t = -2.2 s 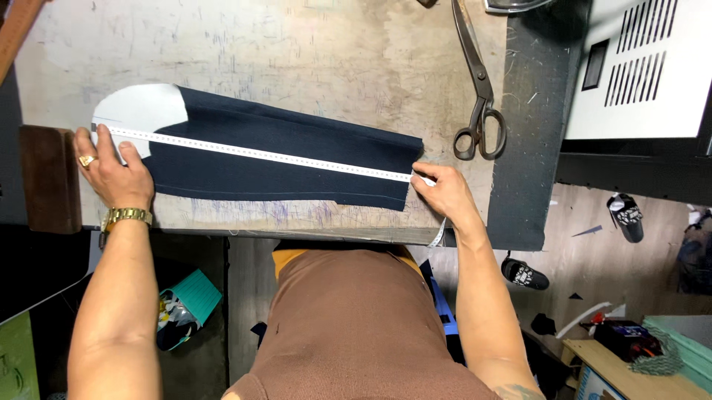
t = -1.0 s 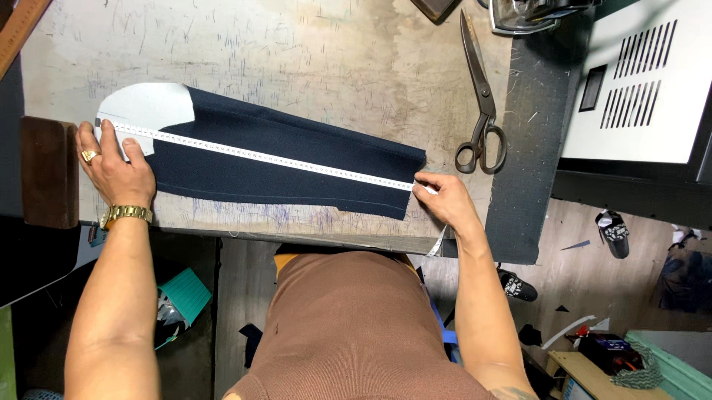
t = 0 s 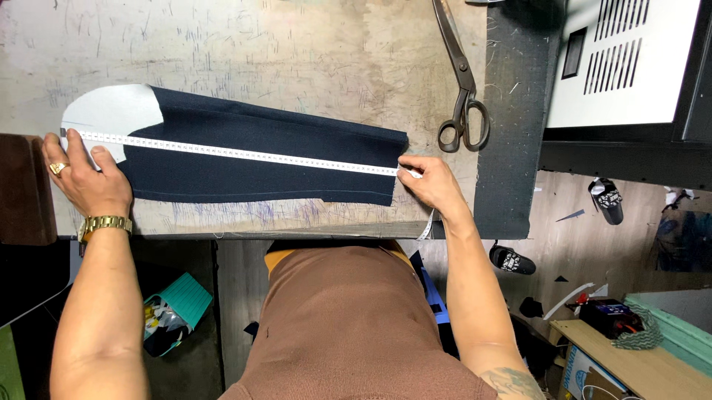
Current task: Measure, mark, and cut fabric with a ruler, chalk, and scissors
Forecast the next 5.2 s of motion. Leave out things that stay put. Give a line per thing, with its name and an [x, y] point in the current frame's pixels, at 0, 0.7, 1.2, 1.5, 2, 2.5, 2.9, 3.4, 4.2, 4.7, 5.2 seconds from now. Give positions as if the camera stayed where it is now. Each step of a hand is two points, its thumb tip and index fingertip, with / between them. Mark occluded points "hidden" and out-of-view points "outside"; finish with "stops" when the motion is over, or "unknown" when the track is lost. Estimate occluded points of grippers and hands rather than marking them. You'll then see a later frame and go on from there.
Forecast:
right hand: [400, 172]/[398, 160] [400, 171]/[398, 160] [401, 172]/[399, 161] [402, 172]/[399, 162] [401, 172]/[397, 167] [401, 172]/[397, 172] stops

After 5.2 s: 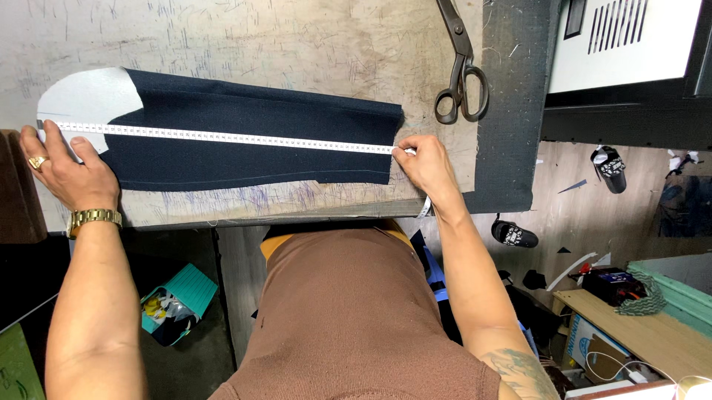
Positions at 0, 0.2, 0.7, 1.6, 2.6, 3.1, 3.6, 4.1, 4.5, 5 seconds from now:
white measuring tape: [227, 138] [228, 138] [228, 137] [220, 138] [285, 152] [274, 159] [227, 141] [237, 132] [252, 132] [261, 132]
blue tailor's chalk: hidden hidden hidden hidden hidden hidden hidden [361, 130] [389, 145] [393, 144]
left hand: [76, 142]/[49, 122] [76, 141]/[49, 122] [76, 140]/[50, 122] [63, 139]/[30, 121] unknown
right hand: [394, 150]/[394, 150] [394, 150]/[394, 151] [394, 150]/[395, 150] [393, 153]/[404, 148] [405, 154]/[412, 158] [396, 151]/[405, 155] [391, 149]/[397, 143] [392, 150]/[394, 147] stops

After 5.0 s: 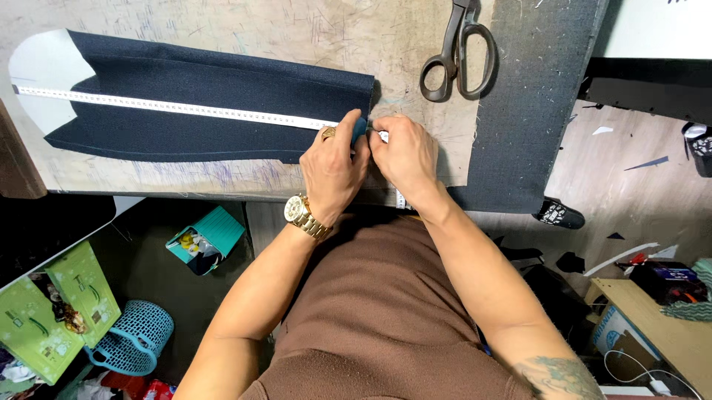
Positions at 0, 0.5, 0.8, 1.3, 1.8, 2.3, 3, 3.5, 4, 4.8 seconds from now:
white measuring tape: [202, 110] [206, 114] [206, 114] [210, 115] [209, 114] [206, 114] [207, 118] [213, 111] [158, 121] [162, 115]
blue tailor's chalk: [359, 129] [358, 128] [356, 127] [357, 125] [357, 124] [341, 122] [100, 78] outside outside outside
left hand: [360, 137]/[357, 111] [360, 137]/[358, 110] [358, 138]/[357, 110] [360, 136]/[358, 108] [358, 134]/[355, 107] [342, 133]/[337, 107] [83, 85]/[60, 65] outside outside [39, 124]/[8, 99]
right hand: [375, 133]/[371, 130] [375, 134]/[370, 135] [374, 134]/[370, 136] [374, 135]/[371, 139] [373, 136]/[369, 137] [370, 136]/[369, 141] [356, 140]/[365, 135] [350, 138]/[355, 149] [348, 142]/[354, 155] [345, 141]/[352, 143]

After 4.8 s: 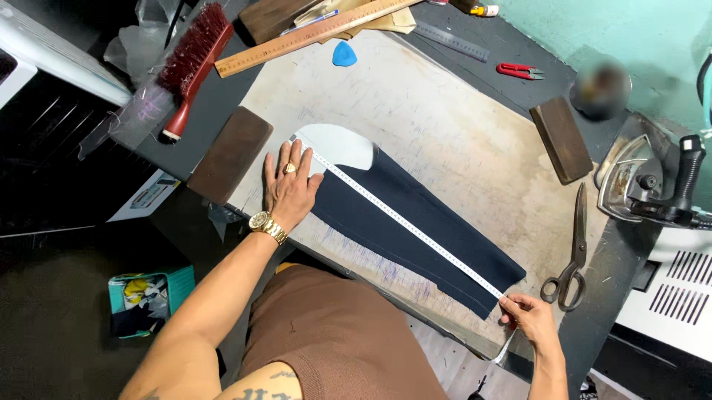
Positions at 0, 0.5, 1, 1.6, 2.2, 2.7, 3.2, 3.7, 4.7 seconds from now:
white measuring tape: [398, 218] [401, 221] [404, 220] [407, 222] [406, 222] [408, 223] [412, 224] stops
right hand: [501, 298]/[500, 301] [502, 299]/[502, 306] [506, 301]/[506, 305] [507, 299]/[509, 309] [505, 300]/[507, 308] [506, 299]/[507, 309] [510, 300]/[517, 311] [517, 305]/[519, 314] [516, 303]/[519, 312]

